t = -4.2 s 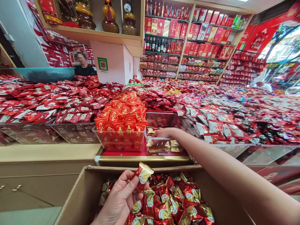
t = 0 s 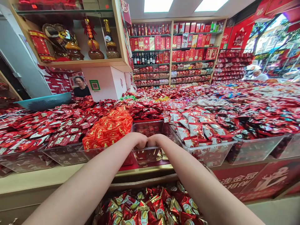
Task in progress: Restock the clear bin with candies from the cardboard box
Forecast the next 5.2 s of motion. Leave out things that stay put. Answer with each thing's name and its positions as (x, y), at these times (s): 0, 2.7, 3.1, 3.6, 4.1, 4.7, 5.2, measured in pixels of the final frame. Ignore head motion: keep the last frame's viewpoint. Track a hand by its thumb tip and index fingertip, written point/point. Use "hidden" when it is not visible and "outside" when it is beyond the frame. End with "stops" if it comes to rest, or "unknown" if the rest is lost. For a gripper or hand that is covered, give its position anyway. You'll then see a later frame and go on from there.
red and gold wrapped candy: hidden (121, 171) (142, 179) (141, 196) (142, 195) hidden hidden
left hand: (146, 150)/(144, 150) (128, 172)/(129, 171) (141, 183)/(140, 178) (135, 184)/(141, 182) (146, 201)/(141, 176) (132, 180)/(134, 177) (131, 180)/(133, 179)
right hand: (145, 157)/(145, 158) (113, 194)/(108, 195) (144, 183)/(149, 187) (149, 203)/(142, 203) (143, 197)/(144, 191) (151, 139)/(151, 137) unknown

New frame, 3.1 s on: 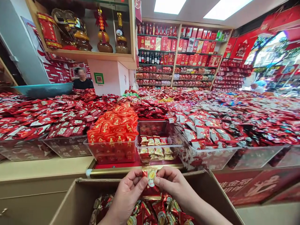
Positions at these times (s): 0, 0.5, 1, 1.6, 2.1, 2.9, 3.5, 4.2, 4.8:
red and gold wrapped candy: (151, 177) (149, 193) (149, 193) hidden hidden hidden hidden hidden hidden
left hand: (150, 180)/(148, 175) (143, 181)/(147, 179) (154, 199)/(147, 174) (138, 177)/(139, 174) (137, 177)/(139, 177) (138, 178)/(139, 175) (137, 178)/(138, 175) (140, 221)/(146, 208) (138, 205)/(141, 205)
right hand: (154, 181)/(157, 185) (158, 201)/(152, 200) (151, 194)/(150, 188) (158, 138)/(158, 136) unknown

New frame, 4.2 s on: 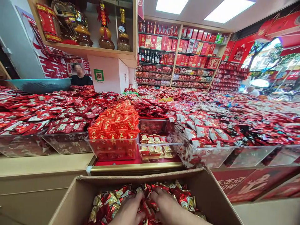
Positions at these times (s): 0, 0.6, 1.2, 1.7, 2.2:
red and gold wrapped candy: hidden (147, 202) (161, 194) (161, 173) (131, 181)
left hand: (141, 215)/(147, 203) (140, 199)/(143, 199) (158, 195)/(158, 209) (143, 181)/(151, 200) (150, 186)/(144, 207)
right hand: (160, 220)/(152, 202) (159, 197)/(159, 197) (162, 174)/(164, 184) (169, 166)/(168, 164) (133, 188)/(130, 187)

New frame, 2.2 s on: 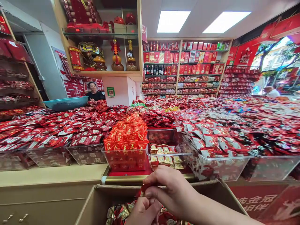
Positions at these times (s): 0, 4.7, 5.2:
right hand: (146, 194)/(144, 193) (168, 224)/(163, 215) outside/(159, 215)

